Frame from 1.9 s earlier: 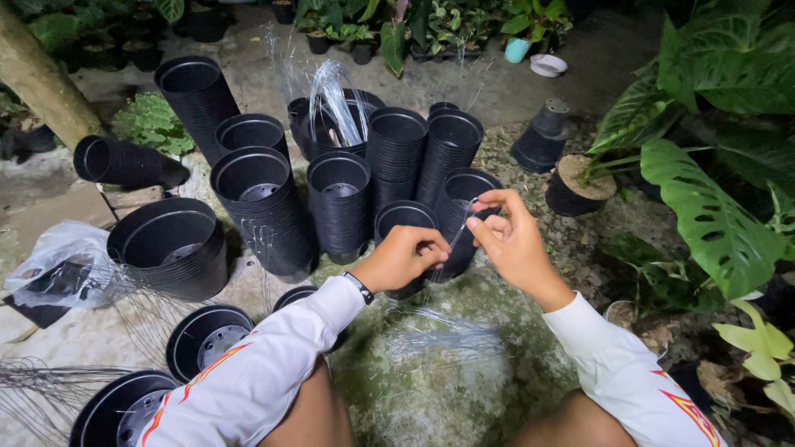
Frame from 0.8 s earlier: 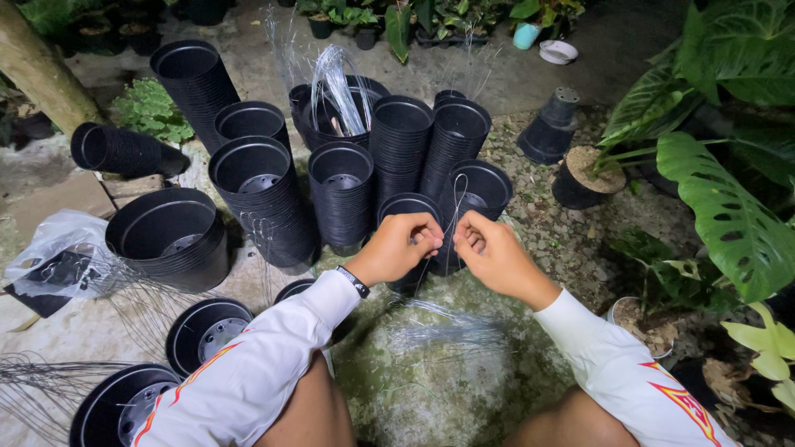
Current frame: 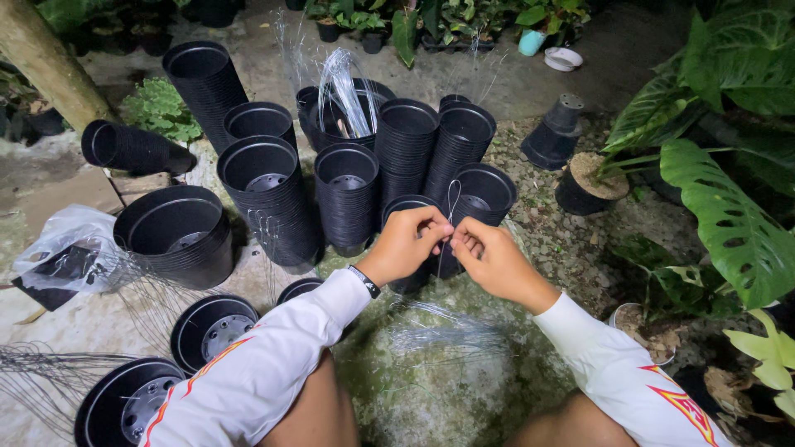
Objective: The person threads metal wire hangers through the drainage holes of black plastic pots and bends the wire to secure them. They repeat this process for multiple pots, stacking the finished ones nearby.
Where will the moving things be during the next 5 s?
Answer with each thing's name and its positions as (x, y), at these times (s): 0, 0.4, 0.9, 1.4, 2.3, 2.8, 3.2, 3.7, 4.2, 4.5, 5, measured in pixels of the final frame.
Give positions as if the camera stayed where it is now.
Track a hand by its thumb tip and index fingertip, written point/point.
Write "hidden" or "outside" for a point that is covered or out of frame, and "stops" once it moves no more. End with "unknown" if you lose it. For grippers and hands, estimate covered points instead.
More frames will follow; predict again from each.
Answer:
metal wire hanger: (447, 233) (447, 232) (448, 237) (394, 207) (391, 206) (389, 207) (389, 205) (390, 204) (458, 233) (469, 232) (527, 239)
left hand: (449, 229)/(447, 232) (447, 232)/(448, 230) (449, 229)/(449, 229) (380, 186)/(385, 188) (365, 177)/(369, 181) (365, 181)/(368, 187) (366, 182)/(367, 189) (373, 180)/(374, 181) (456, 238)/(458, 226) (451, 254)/(453, 238) (413, 292)/(430, 297)
right hand: (451, 244)/(457, 245) (451, 247)/(458, 248) (445, 251)/(444, 252) (485, 285)/(471, 295) (513, 280)/(500, 280) (508, 281)/(504, 287) (502, 275)/(506, 273) (501, 276)/(491, 270) (466, 238)/(464, 233) (489, 219)/(489, 221) (564, 213)/(558, 217)

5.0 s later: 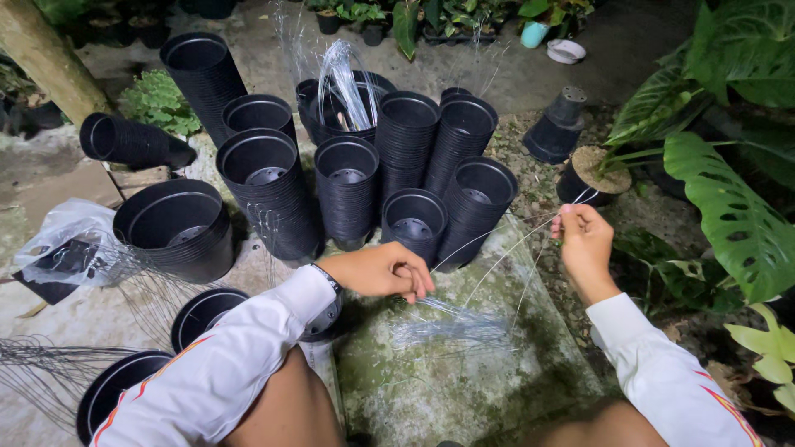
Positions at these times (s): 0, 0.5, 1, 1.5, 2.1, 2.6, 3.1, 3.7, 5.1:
metal wire hanger: (528, 233) (554, 238) (540, 231) (546, 212) (520, 194) (522, 187) (663, 107) (640, 110) (573, 122)
black plastic pot: (414, 220) (414, 220) (414, 220) (414, 220) (416, 207) (415, 199) (459, 218) (465, 363) (457, 361)
left hand: (413, 286)/(430, 291) (423, 273)/(425, 280) (399, 245)/(402, 241) (406, 259)/(405, 238) (415, 238)/(422, 235) (419, 226)/(421, 224) (431, 259)/(443, 255) (417, 439)/(445, 421) (375, 268)/(382, 263)
right hand: (565, 208)/(559, 212) (573, 214)/(568, 222) (578, 210)/(574, 214) (577, 208)/(581, 215) (546, 192)/(549, 195) (546, 185)/(550, 189) (766, 113)/(759, 128) (750, 88)/(756, 110) (566, 352)/(541, 322)

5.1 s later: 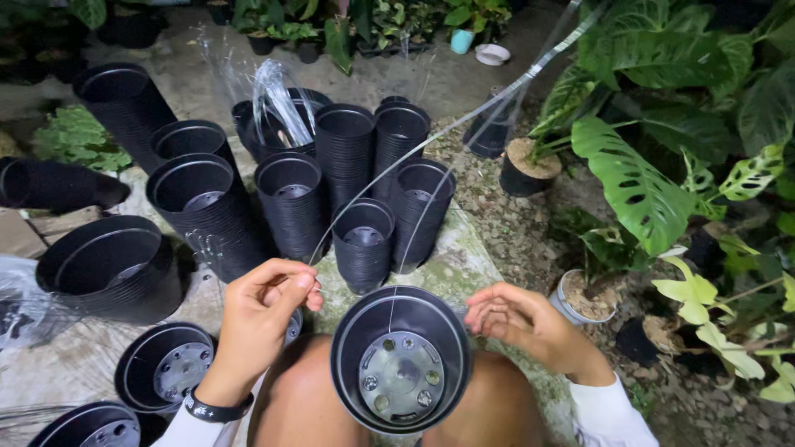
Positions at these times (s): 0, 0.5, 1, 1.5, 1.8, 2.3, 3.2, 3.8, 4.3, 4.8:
metal wire hanger: (466, 120) (391, 142) (361, 175) (343, 223) (358, 216) (423, 159) (409, 146) (438, 164) (440, 162) (442, 191)
black plastic pot: (400, 360) (400, 360) (404, 339) (402, 342) (400, 341) (394, 346) (370, 342) (365, 350) stops
left hand: (307, 279)/(315, 273) (319, 269)/(324, 264) (358, 277)/(365, 279) (366, 283)/(372, 285) (361, 283)/(367, 283) (366, 283)/(371, 288) (335, 296)/(338, 296) (333, 305)/(334, 306) stops
right hand: (492, 326)/(472, 304) (507, 334)/(505, 345) (470, 344)/(473, 348) (466, 341)/(474, 351) (465, 344)/(469, 349) (474, 340)/(478, 343) (424, 326)/(433, 306) (417, 319)/(427, 311) (410, 326)/(428, 313) (413, 313)/(430, 317)

